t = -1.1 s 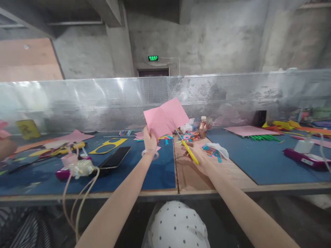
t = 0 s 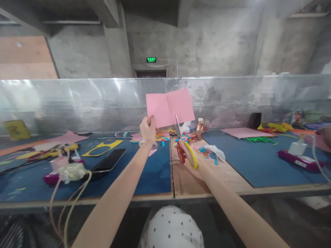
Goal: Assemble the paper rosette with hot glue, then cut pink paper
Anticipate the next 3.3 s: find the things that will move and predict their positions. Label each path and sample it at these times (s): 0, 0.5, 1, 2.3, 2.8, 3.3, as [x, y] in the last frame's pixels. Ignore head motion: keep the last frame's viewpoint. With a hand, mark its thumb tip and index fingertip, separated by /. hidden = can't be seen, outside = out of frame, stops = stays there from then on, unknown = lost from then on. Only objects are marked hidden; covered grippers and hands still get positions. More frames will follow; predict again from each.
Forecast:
creased pink paper sheet: [170, 108] [171, 111] [170, 111] [173, 111] [151, 112] [170, 129]
scissors with yellow and red handles: [183, 144] [182, 145] [181, 146] [182, 146] [182, 146] [194, 143]
left hand: [153, 117]/[153, 124] [156, 120]/[158, 126] [154, 121]/[157, 127] [155, 122]/[158, 126] [145, 123]/[147, 128] [164, 134]/[162, 138]

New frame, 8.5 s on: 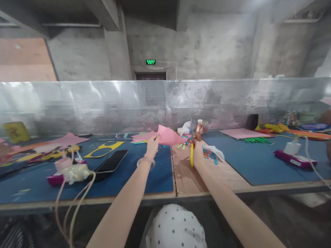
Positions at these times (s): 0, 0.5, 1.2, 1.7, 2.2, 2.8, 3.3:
creased pink paper sheet: [168, 136] [164, 143] [163, 147] [165, 135] [156, 117] [180, 105] [194, 103]
scissors with yellow and red handles: [192, 143] [192, 144] [189, 144] [185, 143] [186, 145] [186, 146] hidden
left hand: [159, 135]/[161, 139] [158, 140]/[157, 139] [153, 143]/[151, 144] [152, 134]/[153, 134] [146, 127]/[146, 127] [166, 115]/[165, 117] [177, 116]/[175, 118]
right hand: [190, 141]/[190, 143] [191, 140]/[190, 141] [188, 148]/[189, 144] [186, 146]/[191, 141] [187, 148]/[188, 148] [185, 148]/[185, 148] unknown

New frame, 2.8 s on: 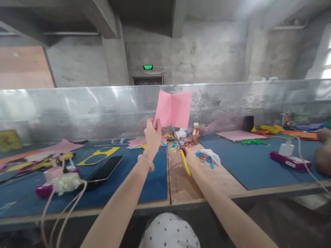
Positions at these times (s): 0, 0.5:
creased pink paper sheet: [173, 110] [186, 107]
left hand: [159, 120]/[158, 121] [170, 121]/[168, 122]

